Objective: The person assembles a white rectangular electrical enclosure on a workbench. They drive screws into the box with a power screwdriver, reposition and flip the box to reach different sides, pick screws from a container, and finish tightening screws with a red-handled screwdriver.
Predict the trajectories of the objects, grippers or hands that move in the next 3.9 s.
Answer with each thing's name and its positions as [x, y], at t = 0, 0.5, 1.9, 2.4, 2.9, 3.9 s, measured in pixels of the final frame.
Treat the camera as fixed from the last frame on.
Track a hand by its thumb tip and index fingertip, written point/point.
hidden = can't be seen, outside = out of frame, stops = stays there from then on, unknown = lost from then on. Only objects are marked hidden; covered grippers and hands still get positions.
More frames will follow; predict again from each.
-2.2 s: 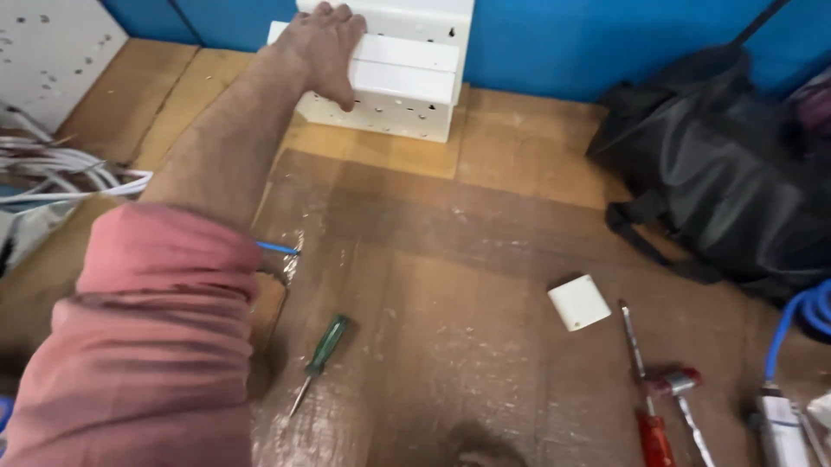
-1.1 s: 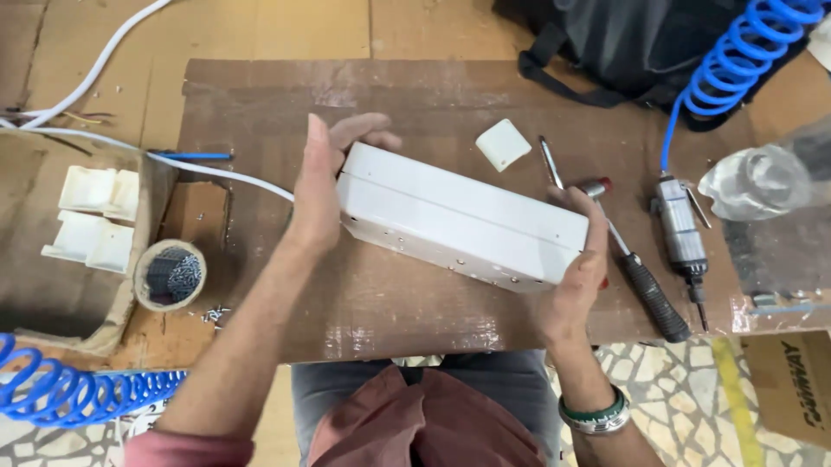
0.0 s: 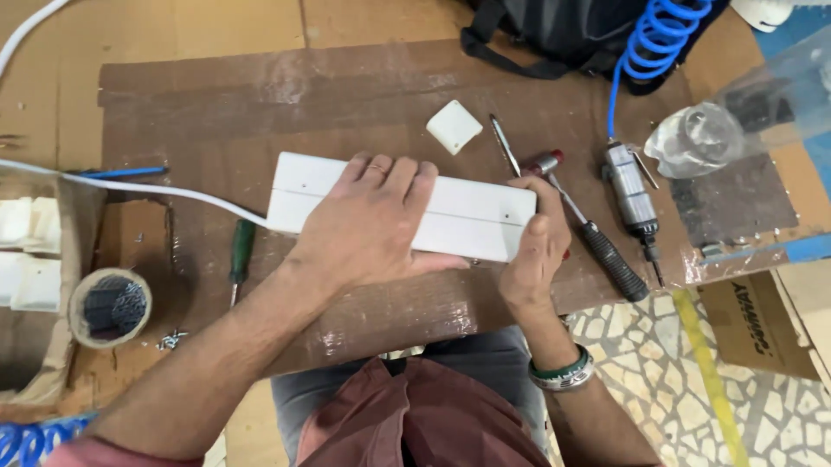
white rectangular electrical enclosure: [403, 210] [392, 225] [389, 226] [361, 203] [381, 197] [435, 205]
red-headed hammer with black grip: [587, 227] [614, 184] [433, 108] [589, 182] [580, 232] [580, 232]
tape-roll cup of screws: [112, 307] [112, 307] [112, 307] [112, 307] [112, 307] [77, 296]
left hand: [463, 264]/[418, 164] [458, 280]/[410, 178] [443, 283]/[407, 183] [433, 247]/[374, 159] [423, 242]/[371, 162] [141, 287]/[111, 317]
right hand: [523, 227]/[509, 185] [613, 220]/[624, 203] [467, 160]/[447, 111] [583, 221]/[594, 194] [510, 211]/[508, 177] [496, 239]/[496, 235]

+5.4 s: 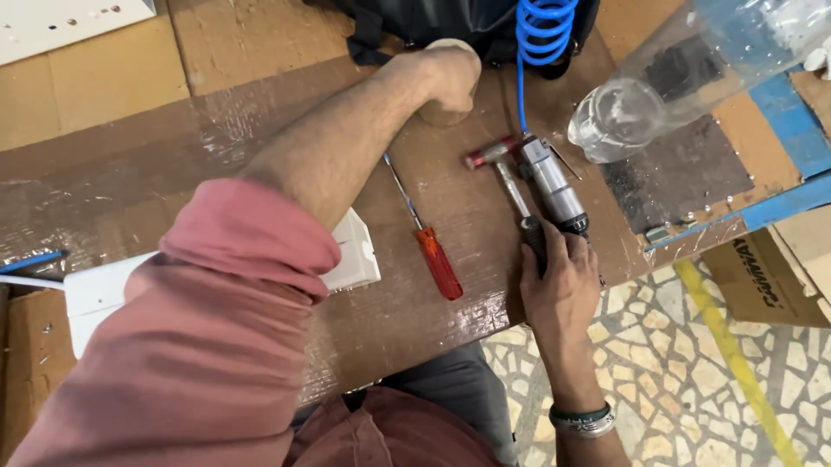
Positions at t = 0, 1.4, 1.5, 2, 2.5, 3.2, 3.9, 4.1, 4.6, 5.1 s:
left hand: [455, 101]/[446, 103] [487, 182]/[492, 187] [490, 186]/[498, 189] [447, 101]/[456, 103] [456, 81]/[458, 82] [494, 164]/[497, 171] [208, 374]/[197, 357] [216, 375]/[207, 360] [227, 383]/[216, 360] [322, 308]/[267, 238]
right hand: [528, 249]/[546, 221] [551, 178]/[516, 151] [551, 177]/[515, 150] [562, 200]/[517, 163] [563, 198]/[517, 163] [560, 189]/[525, 160] [512, 214]/[508, 205] [510, 205]/[506, 200] [492, 225]/[493, 211] [491, 225]/[497, 220]

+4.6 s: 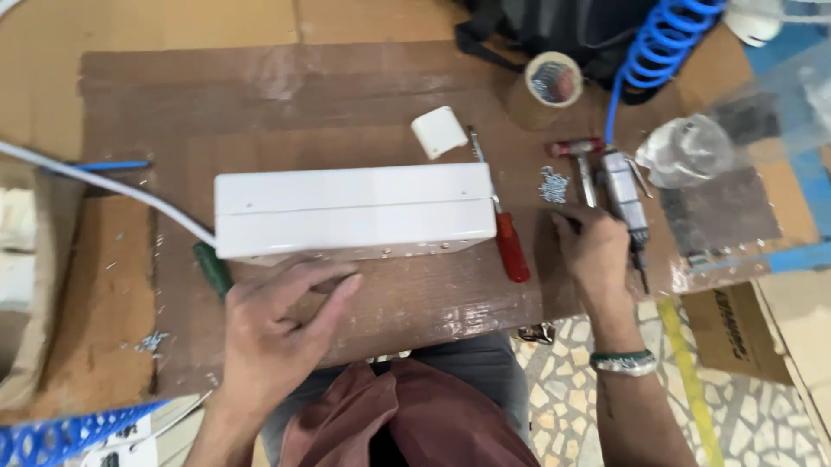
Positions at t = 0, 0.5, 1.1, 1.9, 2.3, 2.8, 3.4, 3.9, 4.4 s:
white rectangular electrical enclosure: [355, 214] [355, 214] [371, 214] [392, 204] [386, 202] [383, 204] [381, 204] [375, 209] [373, 210]
small silver screw: hidden [553, 216] [458, 186] [453, 195] [451, 193] [450, 192] [454, 192] stops
left hand: [354, 292]/[352, 269] [463, 243]/[436, 168] [483, 243]/[443, 171] [477, 241]/[437, 167] [471, 232]/[436, 172] [476, 234]/[439, 173] [480, 237]/[440, 165] [480, 235]/[439, 161] [481, 238]/[442, 156]
right hand: [560, 222]/[564, 211] [562, 222]/[568, 219] [483, 199]/[464, 162] [480, 199]/[466, 185] [476, 194]/[462, 182] [473, 193]/[459, 185] [477, 199]/[458, 181] [476, 196]/[463, 178] [479, 195]/[471, 183]

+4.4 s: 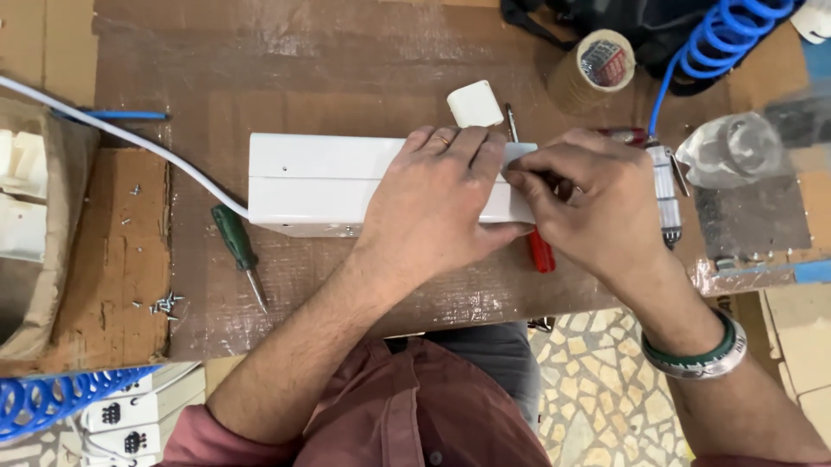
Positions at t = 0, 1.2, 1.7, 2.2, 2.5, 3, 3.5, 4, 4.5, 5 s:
white rectangular electrical enclosure: [392, 183] [372, 181] [386, 186] [379, 190] [380, 190] [379, 192] [380, 192] [385, 191] stops
silver pneumatic screwdriver: [663, 195] [674, 209] [791, 173] [688, 48] [675, 58] [665, 74] [640, 89] [630, 85] [619, 92] [643, 99]
left hand: [518, 226]/[487, 132] [519, 222]/[481, 129] [518, 212]/[493, 141] [484, 173]/[490, 165] stops
right hand: [527, 179]/[521, 165] [669, 225]/[712, 208] [713, 189]/[719, 161] [588, 42]/[597, 20] [577, 48]/[599, 18] [525, 116]/[540, 30] [509, 129]/[534, 63] [501, 128]/[528, 70] [501, 136]/[534, 78] [502, 133]/[521, 70]

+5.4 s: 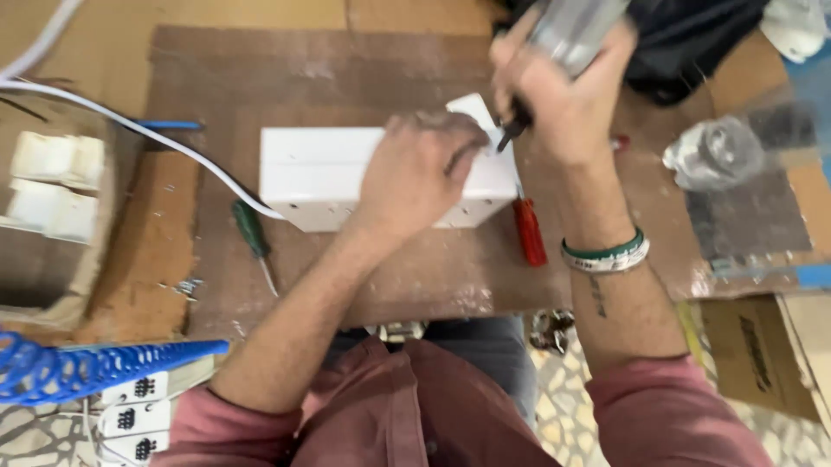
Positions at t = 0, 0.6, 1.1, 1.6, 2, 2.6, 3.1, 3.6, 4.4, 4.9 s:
white rectangular electrical enclosure: [387, 176] [368, 185] [368, 185] [368, 185] [368, 185] [368, 185] [368, 185] [383, 187] stops
silver pneumatic screwdriver: [565, 39] [781, 167] [768, 146] [547, 159] [469, 150] [410, 136] [288, 41] [275, 48] [301, 51] [306, 53]
small silver screw: hidden hidden [553, 243] [424, 256] [380, 254] [355, 250] [272, 175] [268, 182] [280, 170] [280, 171]
left hand: [472, 147]/[478, 149] [568, 206]/[562, 208] [544, 248]/[547, 253] [415, 269]/[419, 268] [373, 265]/[375, 261] [355, 265]/[347, 251] [271, 183]/[227, 132] [250, 168]/[252, 129] [228, 143]/[246, 136] [228, 144]/[266, 147]
right hand: [518, 76]/[553, 7] [701, 180]/[725, 162] [694, 149]/[709, 112] [507, 156]/[506, 89] [433, 143]/[438, 76] [375, 142]/[368, 78] [249, 61]/[267, 9] [229, 74]/[238, 31] [257, 91]/[265, 10] [257, 88]/[272, 5]

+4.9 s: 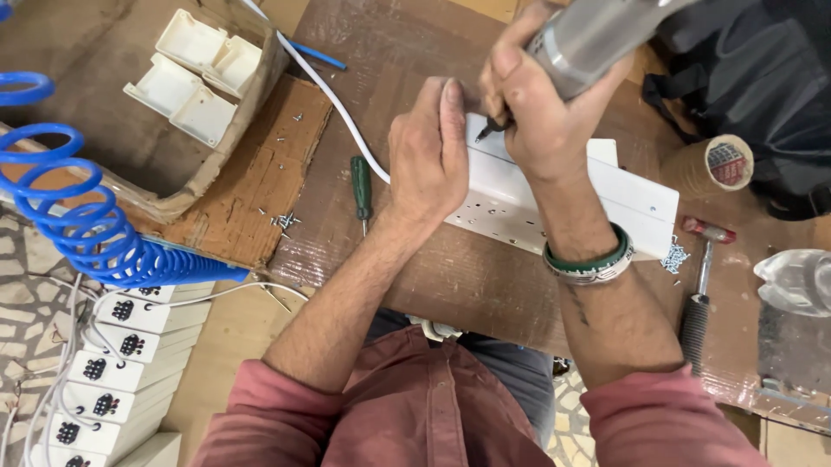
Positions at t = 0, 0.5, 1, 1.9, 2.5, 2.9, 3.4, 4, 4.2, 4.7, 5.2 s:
silver pneumatic screwdriver: [584, 42] [558, 32] [571, 25] [571, 28] [568, 32] [564, 39] [570, 43] [578, 49] [569, 56] [716, 53] [705, 227]
left hand: [455, 95]/[474, 112] [470, 92]/[477, 138] [461, 93]/[478, 127] [477, 151]/[481, 136] [474, 151]/[482, 135] [472, 144]/[484, 132] [471, 144]/[485, 134] [470, 145]/[484, 132] [464, 146]/[485, 121] [486, 171]/[501, 150] [334, 149]/[333, 142]
right hand: [503, 51]/outside [508, 23]/outside [509, 17]/outside [517, 27]/outside [507, 40]/outside [504, 45]/outside [508, 53]/outside [510, 55]/outside [499, 61]/outside [679, 34]/[674, 40] [738, 216]/[734, 219]

